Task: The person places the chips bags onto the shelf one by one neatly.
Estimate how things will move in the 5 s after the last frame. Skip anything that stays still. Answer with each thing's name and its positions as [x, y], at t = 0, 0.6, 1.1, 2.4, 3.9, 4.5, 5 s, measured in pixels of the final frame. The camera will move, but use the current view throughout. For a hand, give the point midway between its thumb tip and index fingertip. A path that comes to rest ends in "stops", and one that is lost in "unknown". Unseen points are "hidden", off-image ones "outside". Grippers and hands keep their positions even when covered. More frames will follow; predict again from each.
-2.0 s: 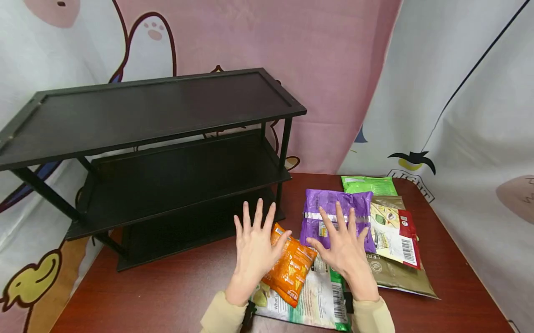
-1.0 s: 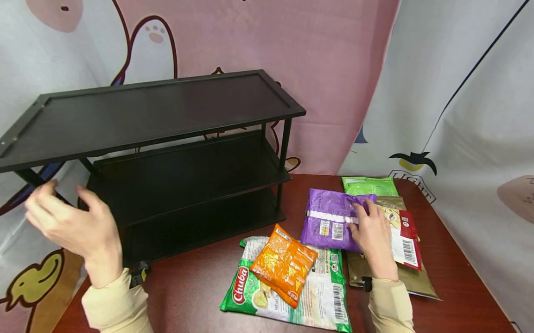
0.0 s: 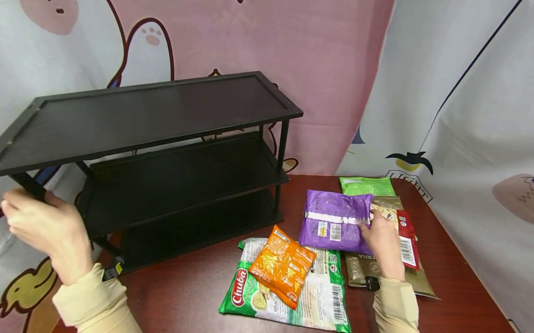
purple Krax chips bag: [336, 220] [334, 218] [353, 197] [323, 211] [332, 226] [335, 229] [340, 224]
right hand: [374, 219] [372, 216] [391, 202] [342, 237] [362, 215] [356, 214] [328, 232]

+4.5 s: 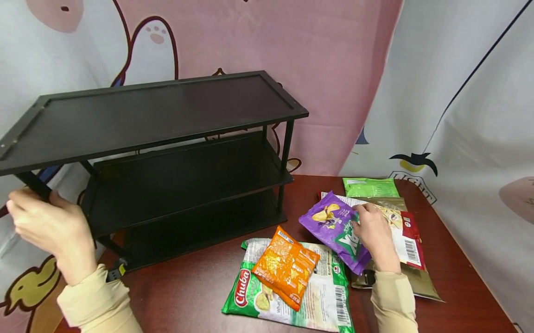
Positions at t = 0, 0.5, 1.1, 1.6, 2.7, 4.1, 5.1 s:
purple Krax chips bag: [339, 230] [344, 225] [347, 214] [350, 222] [352, 225] [348, 190] [343, 84]
right hand: [360, 216] [332, 233] [352, 221] [343, 239] [330, 220] [359, 203] [369, 117]

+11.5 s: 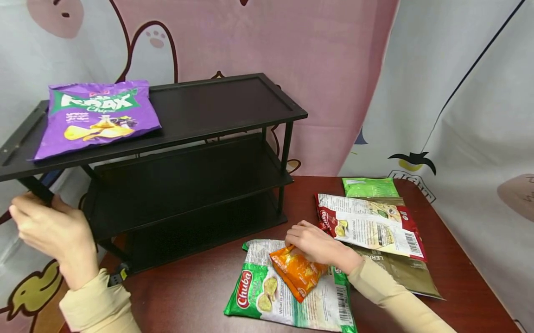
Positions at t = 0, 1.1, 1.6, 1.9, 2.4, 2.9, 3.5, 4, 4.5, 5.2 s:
small orange corn chips bag: [300, 266] [305, 251] [314, 250] [315, 249] [327, 214] [330, 219] [328, 223] [327, 228] [329, 221] [336, 182]
right hand: [294, 251] [323, 252] [324, 254] [331, 249] [345, 219] [349, 224] [340, 218] [346, 232] [348, 222] [357, 186]

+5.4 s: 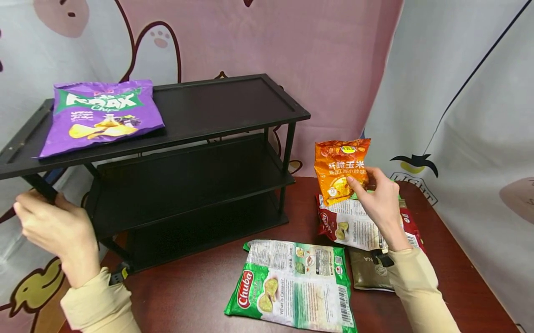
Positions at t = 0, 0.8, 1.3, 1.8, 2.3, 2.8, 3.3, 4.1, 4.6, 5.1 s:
small orange corn chips bag: [340, 170] [310, 107] [270, 89] [248, 97] [242, 98] [236, 91] [218, 88] stops
right hand: [362, 174] [335, 116] [302, 92] [281, 91] [273, 100] [255, 124] [238, 123] [252, 125] [280, 142] [313, 166]

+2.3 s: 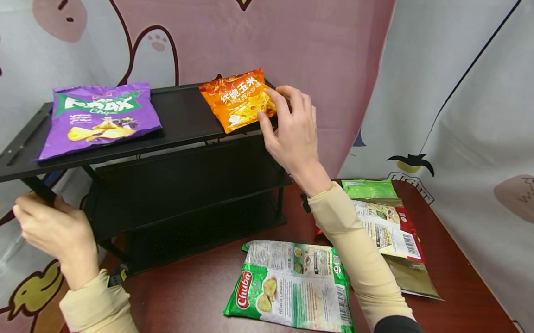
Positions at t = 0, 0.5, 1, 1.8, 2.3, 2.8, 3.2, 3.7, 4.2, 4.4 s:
small orange corn chips bag: [239, 100] [233, 93] [215, 90] stops
red Chuba chips bag: [375, 228] [375, 228] [375, 228] [375, 228] [375, 228] [375, 228] [375, 228] [366, 223] stops
right hand: [268, 101] [251, 125] [235, 124] [248, 126] [276, 143] [309, 166] [328, 203] [329, 231] [333, 224] [338, 219]

